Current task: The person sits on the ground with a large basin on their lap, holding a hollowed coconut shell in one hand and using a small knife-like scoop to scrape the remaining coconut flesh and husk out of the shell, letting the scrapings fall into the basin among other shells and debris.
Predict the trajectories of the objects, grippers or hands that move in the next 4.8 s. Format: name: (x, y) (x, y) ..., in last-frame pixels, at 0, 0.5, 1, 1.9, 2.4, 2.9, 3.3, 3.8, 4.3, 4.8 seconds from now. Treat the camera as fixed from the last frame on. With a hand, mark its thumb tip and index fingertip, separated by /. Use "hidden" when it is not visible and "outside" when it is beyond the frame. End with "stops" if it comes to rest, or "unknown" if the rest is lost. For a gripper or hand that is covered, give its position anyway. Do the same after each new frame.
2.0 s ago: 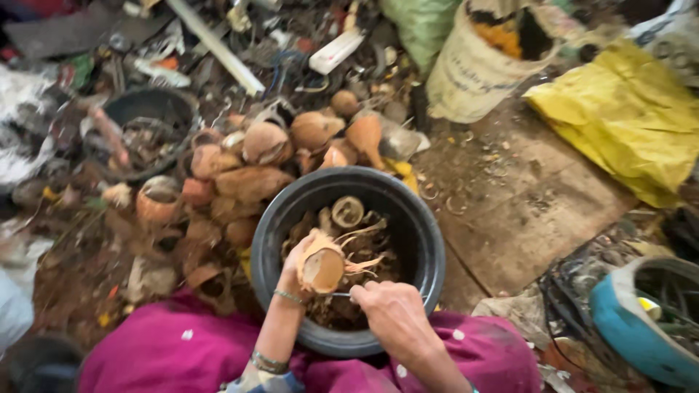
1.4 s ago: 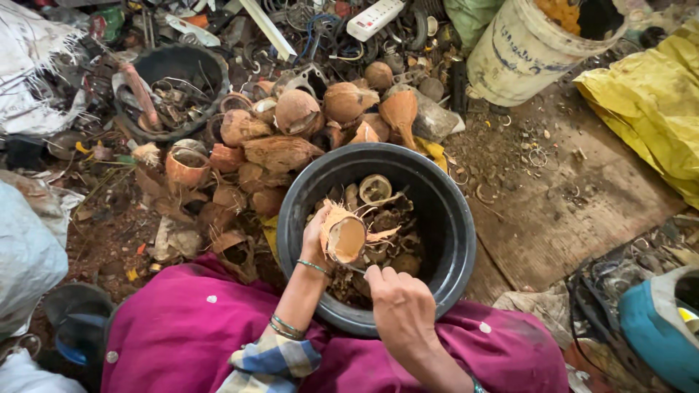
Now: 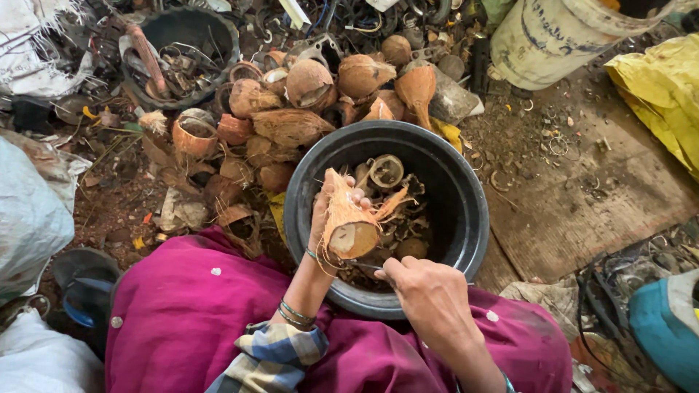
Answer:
small metal knife: (377, 269) (366, 261) (389, 243) (371, 272) (368, 255) (378, 264) (365, 267) (365, 265) (363, 263) (364, 251)
left hand: (325, 176)/(349, 184) (330, 176)/(339, 185) (326, 181)/(337, 188) (350, 182)/(364, 193) (323, 175)/(335, 184) (326, 181)/(341, 193) (324, 178)/(341, 191) (322, 178)/(338, 189) (320, 180)/(336, 189) (315, 181)/(330, 191)
right hand: (387, 278)/(391, 279) (372, 270)/(380, 275) (399, 250)/(403, 254) (385, 280)/(386, 280) (382, 265)/(380, 266) (386, 270)/(399, 276) (370, 277)/(383, 279) (368, 274)/(382, 278) (366, 269)/(383, 276) (375, 259)/(380, 265)

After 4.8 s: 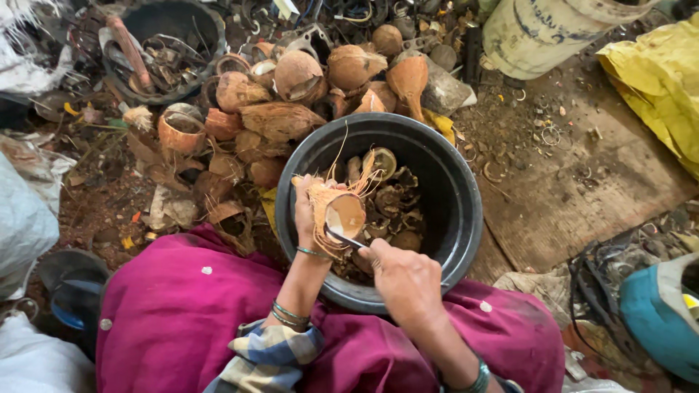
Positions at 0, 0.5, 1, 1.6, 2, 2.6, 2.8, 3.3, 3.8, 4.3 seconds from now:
conical husked coconut shell: (337, 211) (355, 220) (339, 218) (345, 216) (347, 217) (348, 216) (347, 217) (348, 219) (348, 214) (348, 203)
small metal knife: (356, 245) (383, 260) (355, 258) (372, 254) (373, 258) (372, 250) (376, 244) (378, 250) (376, 246) (417, 214)
left hand: (306, 175)/(321, 185) (322, 178)/(345, 189) (314, 177)/(341, 187) (318, 177)/(341, 182) (321, 175)/(346, 184) (319, 174)/(346, 185) (322, 174)/(346, 185) (323, 175)/(347, 188) (322, 173)/(345, 180) (345, 172)/(346, 175)
right hand: (367, 253)/(372, 258) (390, 265)/(396, 267) (363, 264)/(372, 271) (377, 262)/(392, 266) (379, 264)/(392, 266) (373, 256)/(388, 257) (384, 248)/(392, 249) (381, 253)/(393, 255) (382, 250)/(395, 250) (420, 218)/(430, 214)

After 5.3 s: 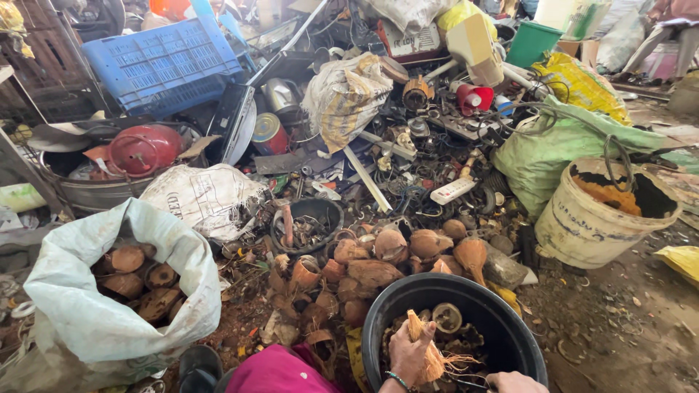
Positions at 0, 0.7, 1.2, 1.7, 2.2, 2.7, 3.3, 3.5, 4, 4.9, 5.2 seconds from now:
conical husked coconut shell: (427, 351) (421, 352) (404, 347) (403, 343) (403, 342) (410, 345) (416, 358) (414, 356) (419, 379) (413, 351) (409, 351)
small metal knife: (482, 382) (481, 380) (451, 369) (424, 369) (424, 369) (431, 376) (438, 386) (439, 385) (442, 392) (435, 382) (434, 381)
left hand: (435, 324)/(424, 331) (406, 314)/(415, 324) (383, 312)/(402, 323) (383, 303)/(400, 320) (382, 303)/(399, 320) (393, 305)/(407, 324) (400, 316)/(411, 334) (395, 317)/(406, 332) (420, 331)/(425, 352) (400, 312)/(407, 326) (392, 313)/(398, 324)
right hand: (487, 392)/(487, 386) (492, 386)/(482, 378) (458, 374)/(463, 371) (430, 376)/(439, 381) (430, 376)/(439, 379) (436, 383)/(449, 390) (444, 390)/outside (445, 387)/outside outside (442, 386)/(451, 392) (437, 383)/(452, 392)

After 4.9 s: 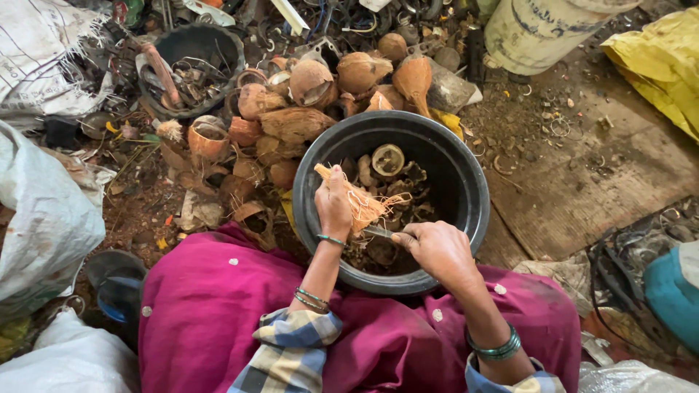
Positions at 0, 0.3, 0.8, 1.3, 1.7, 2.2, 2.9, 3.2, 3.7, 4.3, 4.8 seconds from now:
small metal knife: (387, 234) (386, 232) (380, 238) (374, 237) (375, 236) (376, 237) (376, 235) (376, 237) (369, 242) (372, 247) (374, 239)
left hand: (340, 167)/(350, 179) (331, 168)/(339, 177) (324, 167)/(342, 185) (327, 167)/(344, 181) (327, 169)/(348, 180) (329, 170)/(353, 181) (327, 172)/(356, 179) (326, 172)/(345, 175) (333, 172)/(355, 187) (314, 175)/(337, 188) (317, 172)/(338, 181)
right hand: (394, 237)/(403, 238) (389, 235)/(404, 239) (387, 244)/(400, 245) (379, 242)/(392, 245) (380, 241)/(392, 242) (382, 240)/(392, 242) (381, 241)/(393, 241) (381, 242)/(393, 242) (375, 244)/(389, 248) (378, 254)/(388, 260) (381, 243)/(395, 250)

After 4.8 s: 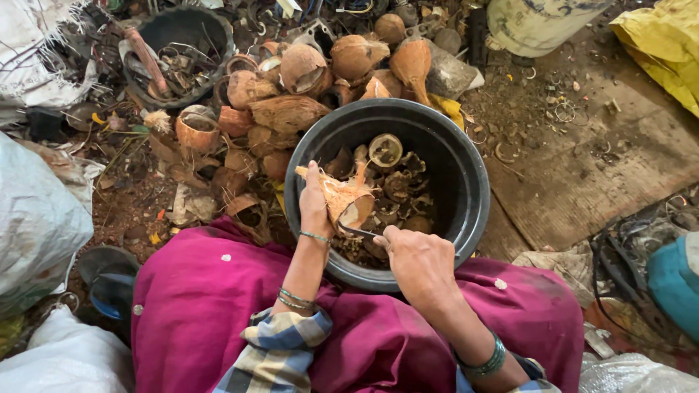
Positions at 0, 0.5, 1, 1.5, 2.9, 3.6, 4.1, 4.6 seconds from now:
small metal knife: (370, 236) (372, 237) (387, 229) (371, 239) (365, 238) (389, 226) (385, 229) (381, 236)
left hand: (310, 165)/(333, 174) (307, 166)/(328, 175) (310, 166)/(335, 183) (312, 163)/(335, 182) (309, 162)/(332, 175) (337, 169)/(350, 174) (336, 165)/(345, 169) (334, 162)/(351, 176)
right hand: (377, 240)/(392, 247) (380, 239)/(395, 246) (392, 235)/(403, 242) (378, 243)/(390, 244) (373, 243)/(387, 253) (397, 229)/(411, 234) (393, 232)/(399, 238) (390, 238)/(399, 246)

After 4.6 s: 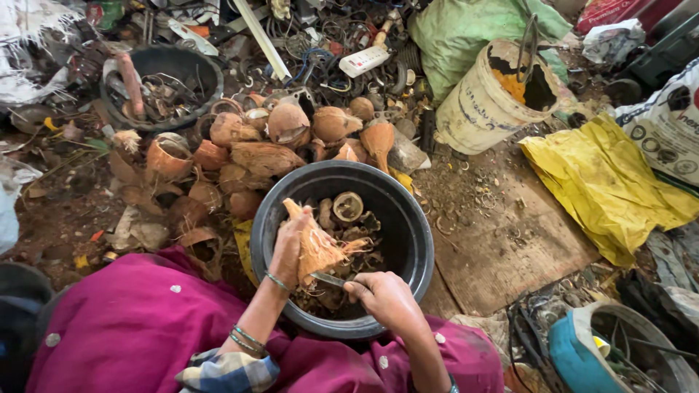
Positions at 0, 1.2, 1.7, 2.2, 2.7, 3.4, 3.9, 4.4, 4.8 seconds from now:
small metal knife: (339, 283) (342, 286) (344, 278) (323, 277) (323, 275) (321, 269) (329, 278) (323, 281) (315, 278)
left hand: (305, 210)/(317, 225) (318, 217)/(318, 226) (288, 203)/(296, 220) (285, 201)/(303, 218) (287, 202)/(310, 220) (282, 209)/(300, 216) (299, 215)/(317, 229) (299, 212)/(323, 234) (294, 213)/(316, 228)
right hand: (347, 285)/(353, 295) (346, 285)/(353, 289) (351, 281)/(364, 289) (329, 285)/(334, 285) (331, 285)/(334, 282) (328, 275)/(335, 280) (336, 282)/(348, 290) (328, 286)/(341, 291) (331, 286)/(328, 287)

